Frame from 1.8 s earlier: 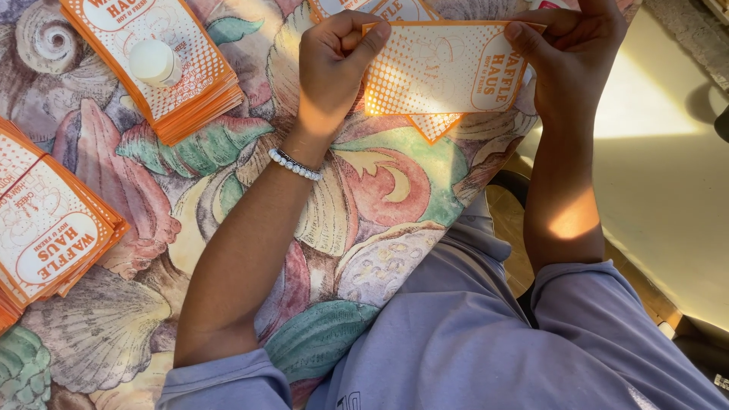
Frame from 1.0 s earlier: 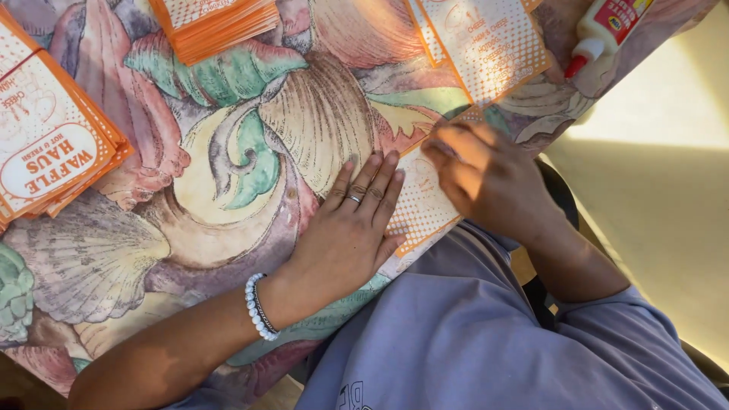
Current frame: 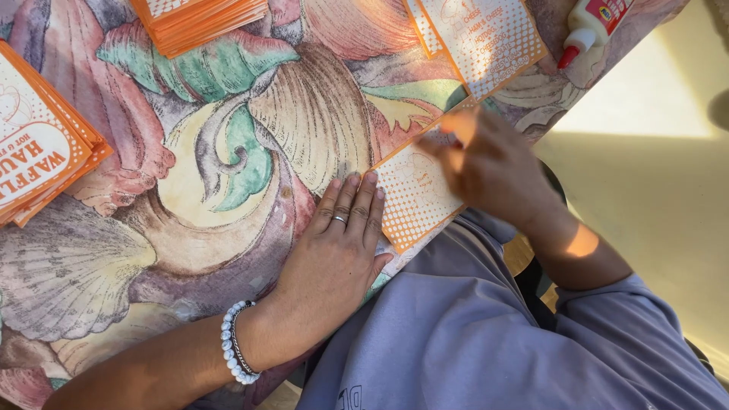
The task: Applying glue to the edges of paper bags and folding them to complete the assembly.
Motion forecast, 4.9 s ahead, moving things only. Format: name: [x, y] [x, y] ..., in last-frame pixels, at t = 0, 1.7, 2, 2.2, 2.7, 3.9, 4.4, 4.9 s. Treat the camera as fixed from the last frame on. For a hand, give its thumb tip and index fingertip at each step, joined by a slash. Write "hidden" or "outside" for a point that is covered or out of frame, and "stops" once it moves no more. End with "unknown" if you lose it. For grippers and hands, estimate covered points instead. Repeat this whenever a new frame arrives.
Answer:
orange and white Waffle Haus paper bag: [424, 186] hidden hidden hidden hidden outside stops
orange and white Waffle Haus paper bag: [481, 31] [481, 31] [481, 31] [481, 31] [481, 31] [462, 24] [480, 37] [459, 46]
white glue bottle with red nozzle: [597, 17] [597, 17] [597, 17] [597, 17] [597, 17] [597, 17] outside [562, 67]
left hand: [393, 254]/[382, 191] [425, 266]/[426, 228] [424, 268]/[424, 229] [424, 268]/[424, 230] [423, 229]/[432, 200] [410, 67]/[428, 57] [437, 97]/[455, 64] [419, 146]/[470, 72]

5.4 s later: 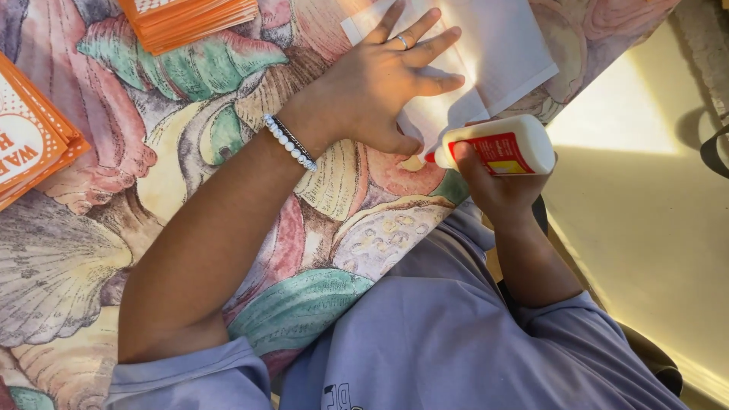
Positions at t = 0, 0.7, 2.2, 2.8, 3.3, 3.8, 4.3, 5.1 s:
orange and white Waffle Haus paper bag: [456, 59] [456, 64] [461, 67] [461, 66] [460, 66] [452, 62] [427, 53] [418, 67]
white glue bottle with red nozzle: [499, 148] [541, 127] [525, 141] [577, 113] [562, 123] [629, 111] [649, 102] [491, 147]
left hand: [411, 150]/[461, 80] [408, 146]/[459, 78] [412, 144]/[461, 78] [412, 144]/[459, 76] [412, 145]/[459, 77] [449, 153]/[459, 71] [473, 110]/[458, 43] [412, 148]/[434, 104]
right hand: [462, 141]/[475, 134] [512, 115]/[524, 127] [511, 123]/[529, 125] [555, 99]/[578, 112] [546, 106]/[566, 110] [633, 90]/[627, 100] [635, 91]/[624, 87] [451, 137]/[472, 127]

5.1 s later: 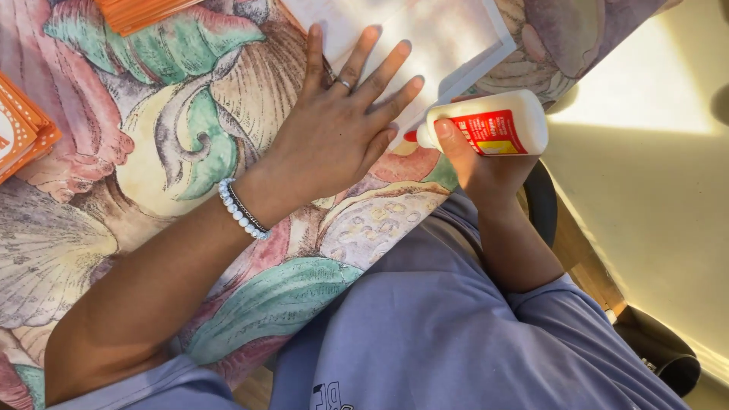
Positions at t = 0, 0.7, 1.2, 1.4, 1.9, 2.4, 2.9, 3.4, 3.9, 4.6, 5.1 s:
white glue bottle with red nozzle: [484, 129] [472, 134] [461, 140] [531, 89] [553, 76] [549, 76] [562, 74] [617, 42] [621, 30] [650, 5] outside
left hand: [399, 130]/[423, 82] [396, 133]/[419, 83] [396, 132]/[419, 83] [394, 132]/[420, 82] [395, 132]/[421, 80] [393, 132]/[420, 79] [392, 133]/[420, 79] [392, 130]/[418, 79] [393, 130]/[418, 78] [395, 133]/[419, 79] [381, 152]/[417, 121]
right hand: [444, 118]/[467, 106] [451, 118]/[472, 111] [434, 132]/[457, 117] [498, 70]/[528, 47] [522, 57]/[555, 54] [527, 52]/[547, 60] [537, 50]/[577, 58] [595, 22]/[633, 31] [596, 14]/[639, 23] outside outside

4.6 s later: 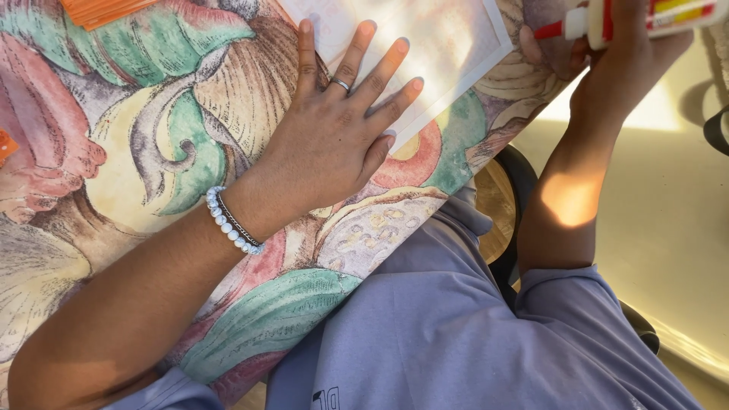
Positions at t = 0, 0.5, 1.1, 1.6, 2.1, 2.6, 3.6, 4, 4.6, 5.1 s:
orange and white Waffle Haus paper bag: [404, 46] [407, 57] [434, 61] [410, 162] [405, 216] [458, 72] [449, 161] [450, 156] [420, 165] [406, 130]
white glue bottle with red nozzle: [644, 11] outside outside stops
left hand: [397, 139]/[421, 82] [380, 158]/[418, 126] [382, 158]/[422, 148] outside/[361, 71] [404, 176]/[412, 170] [366, 79]/[364, 77] [411, 136]/[412, 111] [411, 130]/[415, 111] [394, 104]/[394, 68] [325, 91]/[333, 50]
right hand: outside/[647, 4] outside [484, 71]/outside [472, 106]/[457, 87] [458, 181]/[436, 142] [579, 126]/outside [540, 124]/[619, 22] [538, 107]/outside [427, 108]/[450, 72] [413, 143]/[428, 99]

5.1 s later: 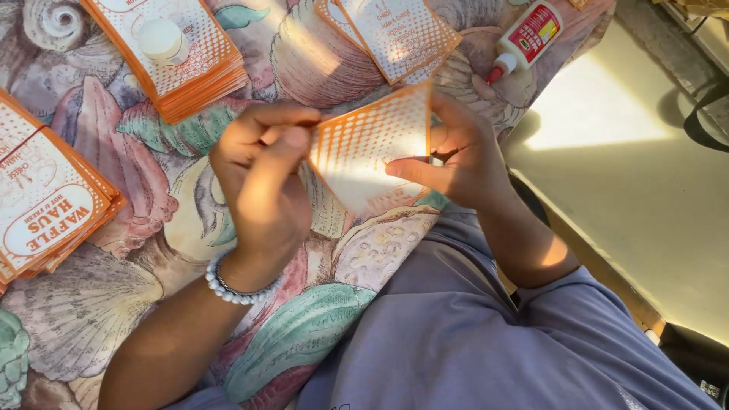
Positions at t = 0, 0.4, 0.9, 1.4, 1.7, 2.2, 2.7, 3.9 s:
orange and white Waffle Haus paper bag: [374, 154] [420, 146] [414, 125] [422, 128] [429, 128] [440, 162] [430, 161] [424, 159]
left hand: [308, 129]/[311, 107] [361, 136]/[365, 134] [335, 119]/[333, 113] [335, 121]/[335, 116] [343, 122]/[342, 127] [393, 179]/[394, 136] [401, 198]/[387, 154] [398, 207]/[385, 165]
right hand: [389, 167]/[394, 134] [449, 159]/[455, 110] [483, 113]/[557, 20] [499, 95]/[584, 10] [503, 91]/[563, 11] [451, 118]/[451, 100] [453, 125]/[453, 106] [499, 145]/[496, 121]

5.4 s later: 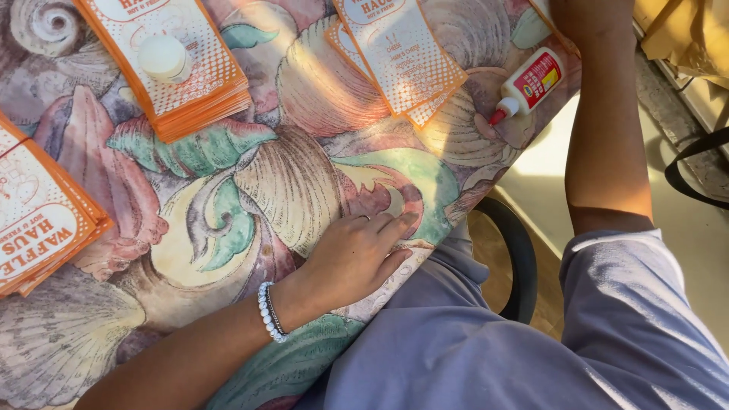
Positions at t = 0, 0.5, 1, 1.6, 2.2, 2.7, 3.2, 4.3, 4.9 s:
orange and white Waffle Haus paper bag: [399, 46] [399, 46] [399, 46] [423, 34] [427, 58] [424, 85] [381, 69] [380, 124] [368, 113]
white glue bottle with red nozzle: [531, 82] [531, 82] [531, 82] [531, 82] [531, 82] [531, 82] [531, 82] hidden [426, 180]
left hand: [408, 252]/[413, 220] [408, 247]/[415, 219] [408, 197]/[424, 190] [398, 120]/[393, 64] [384, 40]/[385, 50] [384, 45]/[389, 50] [293, 114]/[307, 102] [372, 157]/[397, 123] [365, 197]/[388, 133]

